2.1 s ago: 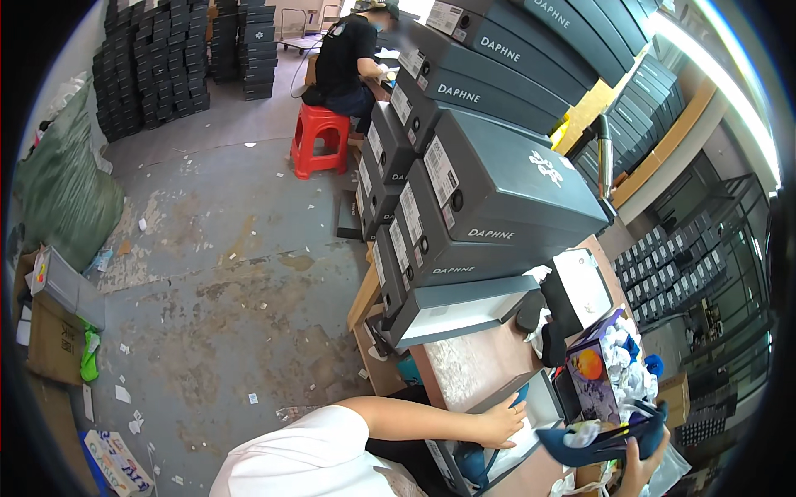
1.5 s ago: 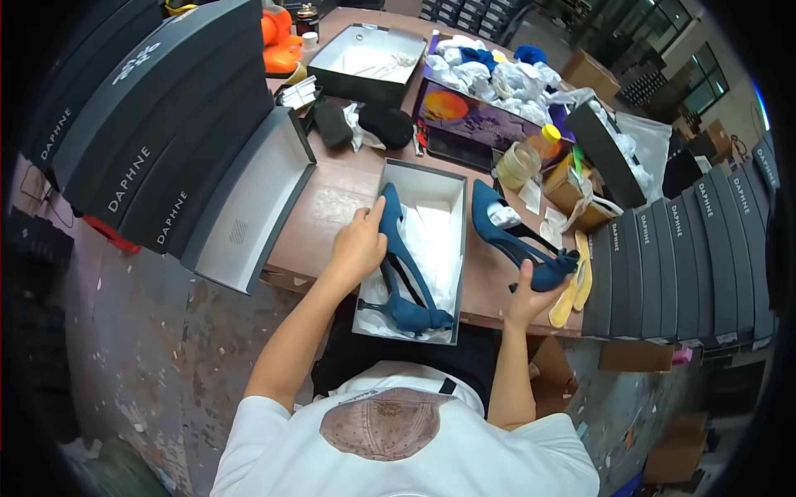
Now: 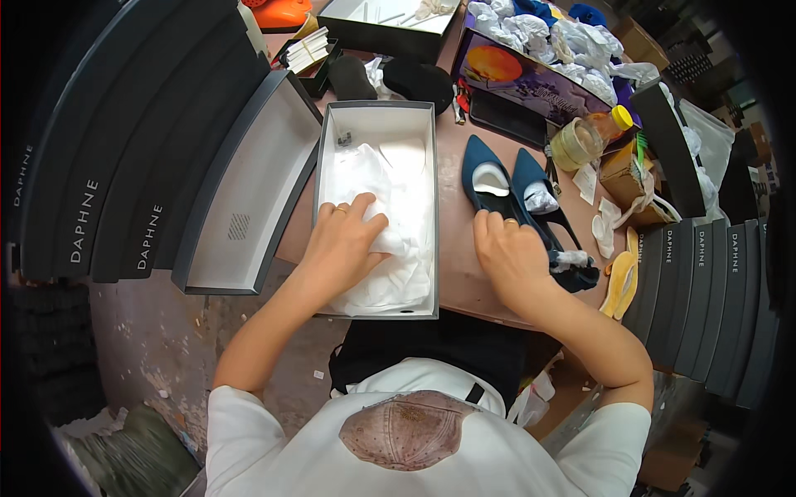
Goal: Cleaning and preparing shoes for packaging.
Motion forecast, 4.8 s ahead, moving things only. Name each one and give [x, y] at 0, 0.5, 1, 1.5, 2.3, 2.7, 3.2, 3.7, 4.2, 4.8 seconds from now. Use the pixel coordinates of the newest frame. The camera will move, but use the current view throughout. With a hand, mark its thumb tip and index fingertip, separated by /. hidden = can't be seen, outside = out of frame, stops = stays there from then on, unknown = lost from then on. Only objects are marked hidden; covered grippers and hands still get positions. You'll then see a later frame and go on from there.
teal high-heeled shoe: [493, 199] [496, 224] stops
white ribbed foam sheet: [379, 230] [369, 240] [361, 208] [306, 196] [308, 202] [271, 249] [265, 242] [460, 96] [501, 109] [479, 288]
crumpled white tissue paper: hidden hidden hidden [407, 111] [413, 101] [342, 191] [379, 135] [671, 103] [705, 140] [677, 201]
crumpled white tissue paper: hidden hidden hidden hidden hidden hidden hidden [278, 218] [283, 187] [286, 37]
left hand: [375, 257]/[384, 226] [351, 223]/[363, 190] [330, 154]/[310, 128] [238, 177]/[233, 165] [252, 205]/[190, 136] [178, 254]/[121, 213] [180, 256]/[132, 233] [203, 170]/[162, 127] [276, 229]/[257, 218] [239, 33]/[254, 37]
right hand: [496, 244]/[497, 235] [401, 158]/[391, 149] [480, 156]/[484, 117] [456, 96]/[431, 84] [402, 127]/[382, 110] [353, 219]/[353, 191] [380, 151]/[387, 137] [672, 85]/[668, 81] [707, 117]/[700, 113] [670, 202]/[670, 171]

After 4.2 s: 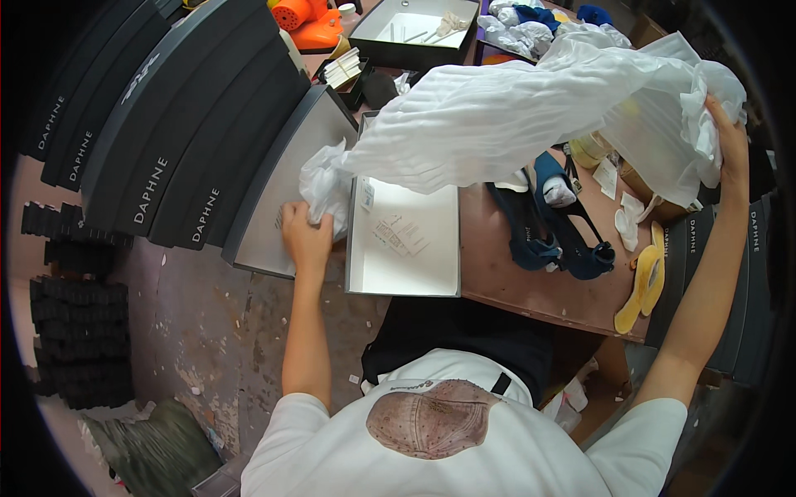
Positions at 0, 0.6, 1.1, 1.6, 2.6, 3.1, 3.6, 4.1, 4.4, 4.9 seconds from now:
open gray shoe box: [404, 217] [404, 217] [404, 217] [404, 217] [404, 217] [404, 217] [382, 199] [402, 198] [397, 199] [390, 206]
white ribbed foam sheet: [522, 112] [502, 273] [535, 276] [466, 239] [424, 186] [440, 188] [432, 188] [435, 174] [397, 177] [450, 169]
crumpled white tissue paper: [711, 118] [680, 174] [714, 228] [697, 178] [431, 204] [408, 142] [383, 170] [387, 171] [391, 172] [400, 175]
crumpled white tissue paper: [326, 184] [323, 54] [522, 134] [522, 134] [522, 134] [522, 134] [522, 134] [522, 134] [522, 139] [535, 85]
left hand: [319, 222]/[303, 211] [286, 51]/[298, 54] [411, 288]/[450, 206] [285, 203]/[263, 186] [421, 213]/[408, 198] [391, 224]/[385, 176] [348, 197]/[350, 145] [467, 184]/[512, 152] [384, 183]/[397, 178] [526, 155]/[493, 105]
right hand: [708, 92]/[703, 92] [675, 175]/[673, 147] [708, 234]/[710, 196] [695, 178]/[693, 164] [487, 203]/[472, 181] [419, 158]/[427, 147] [366, 197]/[376, 183] [360, 296]/[361, 253] [547, 206]/[540, 188] [557, 88]/[550, 77]

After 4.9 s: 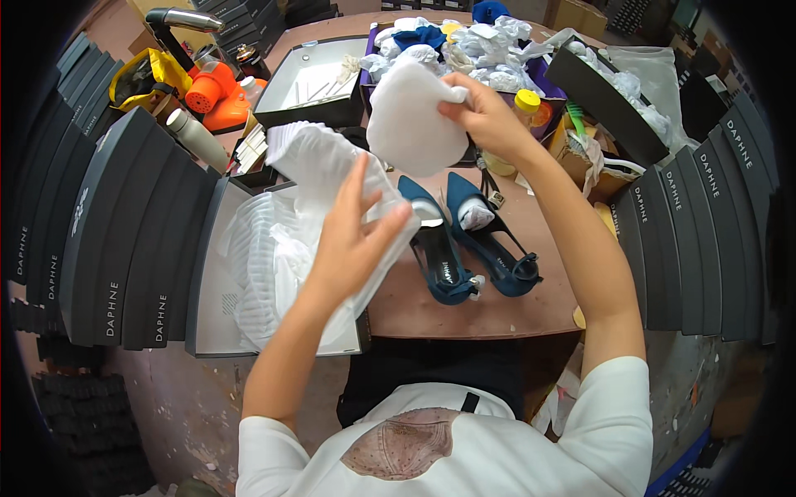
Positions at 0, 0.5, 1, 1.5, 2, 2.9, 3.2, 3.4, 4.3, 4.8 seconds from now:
teal high-heeled shoe: [435, 245] [435, 245] [435, 245] [444, 232] [446, 238] [454, 240] [454, 240] [450, 261] [443, 252] [446, 248]
crumpled white tissue paper: [417, 118] [301, 110] [308, 245] [314, 254] stops
small crumpled paper wad: [474, 215] [470, 215] [468, 215] [466, 215] [568, 201] stops
white toe insert: hidden hidden hidden hidden [460, 210] [525, 201] stops
white toe insert: [427, 212] [427, 212] [427, 212] [427, 212] [427, 212] [427, 212] [420, 223] [422, 221] [432, 210] [472, 155]
left hand: [400, 207]/[367, 161] [271, 152]/[281, 141] [302, 301]/[296, 269] [466, 299]/[460, 269] [463, 306]/[461, 287] [456, 312]/[422, 249] [466, 313]/[399, 247] [471, 315]/[440, 258] [464, 308]/[449, 288] [466, 309]/[453, 287]
right hand: [438, 114]/[429, 105] [476, 106]/[460, 110] [466, 218]/[445, 197] [485, 210]/[473, 197] [484, 199]/[480, 189] [531, 195]/[545, 184] [430, 229]/[426, 217] [418, 236]/[419, 234] [491, 199]/[488, 193] [494, 177]/[508, 164]

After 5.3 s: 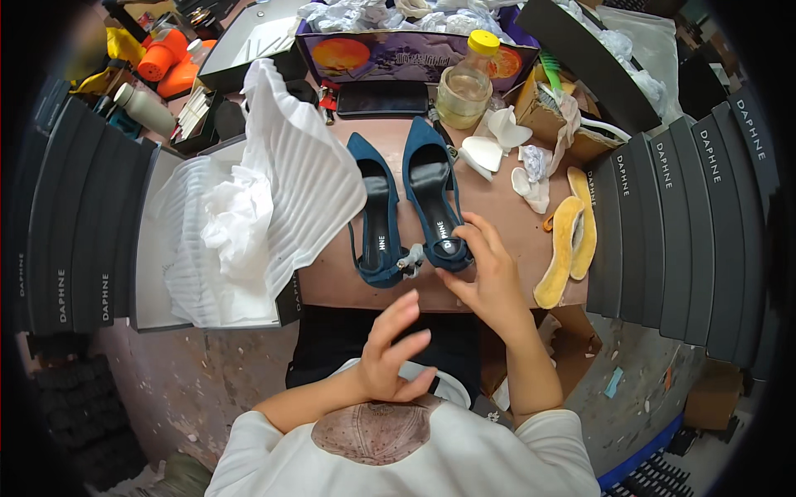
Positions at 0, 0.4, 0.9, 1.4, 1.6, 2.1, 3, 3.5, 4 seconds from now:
teal high-heeled shoe: [433, 196] [442, 269] [328, 407] [326, 409] [328, 406] [297, 417] [283, 460] [307, 407] [358, 358]
left hand: [431, 368]/[423, 331] [418, 332]/[399, 251] [285, 414]/[289, 406] [282, 406]/[313, 403] [284, 404]/[317, 395] [310, 410]/[315, 404] [312, 420]/[316, 418] [330, 381]/[337, 382] [297, 402]/[345, 356]
right hand: [444, 277]/[458, 236] [419, 404]/[422, 387] [419, 276]/[446, 230] [424, 308]/[451, 255] [403, 405]/[386, 328] [383, 393]/[352, 367] [366, 425]/[344, 392] [407, 345]/[375, 344] [443, 271]/[450, 245]

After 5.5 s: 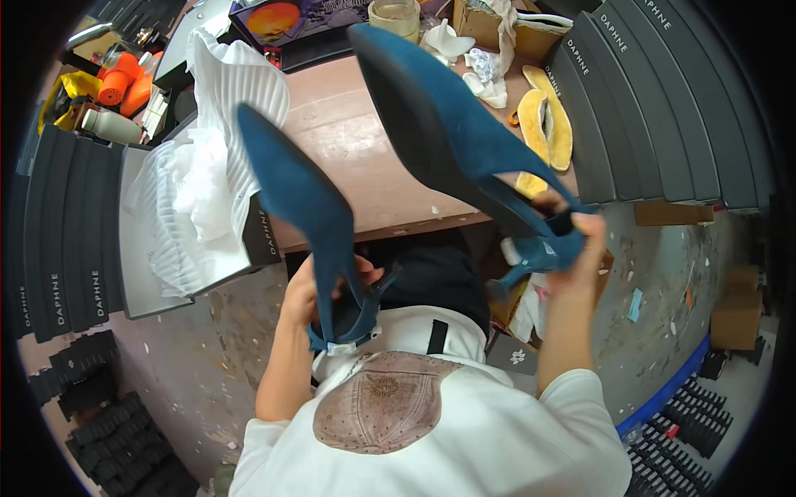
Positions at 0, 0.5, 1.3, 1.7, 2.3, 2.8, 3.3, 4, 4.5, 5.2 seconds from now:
teal high-heeled shoe: [313, 230] [346, 226] [363, 220] [363, 235] [368, 229] [368, 222] [366, 212] [370, 199] [506, 240] [464, 237]
teal high-heeled shoe: [466, 155] [422, 207] [446, 175] [440, 123] [437, 115] stops
stained beige rag: [505, 27] [505, 27] [505, 27] [505, 27] [504, 25] [509, 45] stops
white-handled scrub brush: hidden hidden hidden [517, 9] [517, 9] [517, 9] [498, 9] outside [589, 261] [557, 259]
left hand: [335, 296]/[351, 230] [367, 272]/[381, 280] [383, 281]/[403, 286] [396, 259]/[402, 250] [387, 280]/[396, 246] [386, 271]/[397, 261] [385, 267]/[399, 242] [367, 260]/[406, 237] [490, 299]/[488, 309] [443, 279]/[471, 286]
right hand: [573, 216]/[532, 197] [481, 269]/[453, 275] [522, 232]/[490, 228] [467, 190]/[482, 152] [510, 28]/[528, 26] [545, 57]/[544, 55] [523, 12]/[525, 8] outside [575, 306]/[595, 269] [561, 310]/[584, 268]

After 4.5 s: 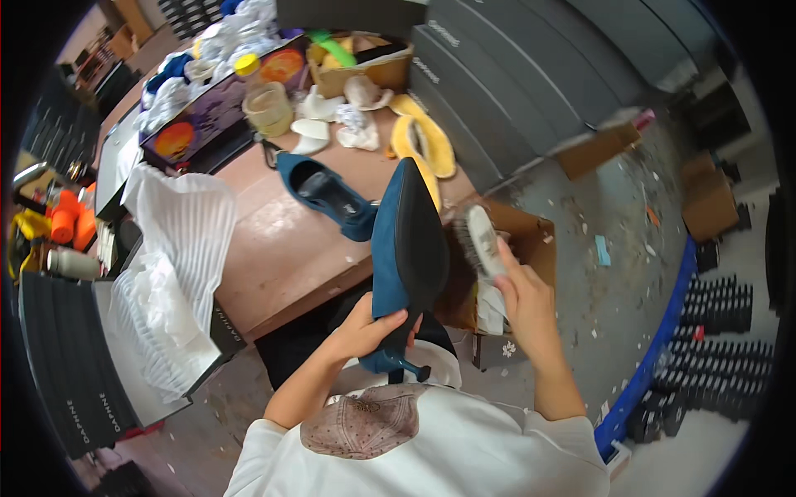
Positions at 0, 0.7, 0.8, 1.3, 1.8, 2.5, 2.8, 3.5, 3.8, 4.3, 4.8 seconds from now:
teal high-heeled shoe: [404, 261] [367, 273] [362, 258] [330, 271] [320, 287] [291, 298] [295, 291] [304, 294] [302, 294] [306, 289] [303, 286]
white-handled scrub brush: [483, 246] [436, 260] [384, 294] [425, 247] [439, 197] [374, 138] stops
yellow fleece insole: [410, 149] [410, 149] [410, 149] [410, 149] [410, 149] [412, 170] [442, 140] [454, 182] [453, 189] [414, 113] hidden
left hand: [408, 313]/[415, 322] [357, 312]/[395, 309] [352, 310]/[386, 300] [304, 290]/[357, 285] [296, 301]/[350, 306] [278, 308]/[321, 304] [284, 304]/[323, 304] [291, 306]/[331, 307] [292, 306]/[331, 308] [295, 299]/[336, 306] [296, 294]/[327, 298]
right hand: [495, 288]/[496, 249] [471, 297]/[470, 256] [441, 320]/[433, 281] [444, 303]/[438, 262] [468, 233]/[464, 193] [400, 131]/[406, 119] [447, 120]/[453, 107] [456, 147]/[452, 120] [467, 141]/[459, 139] [393, 69]/[387, 66] [252, 74]/[254, 63]

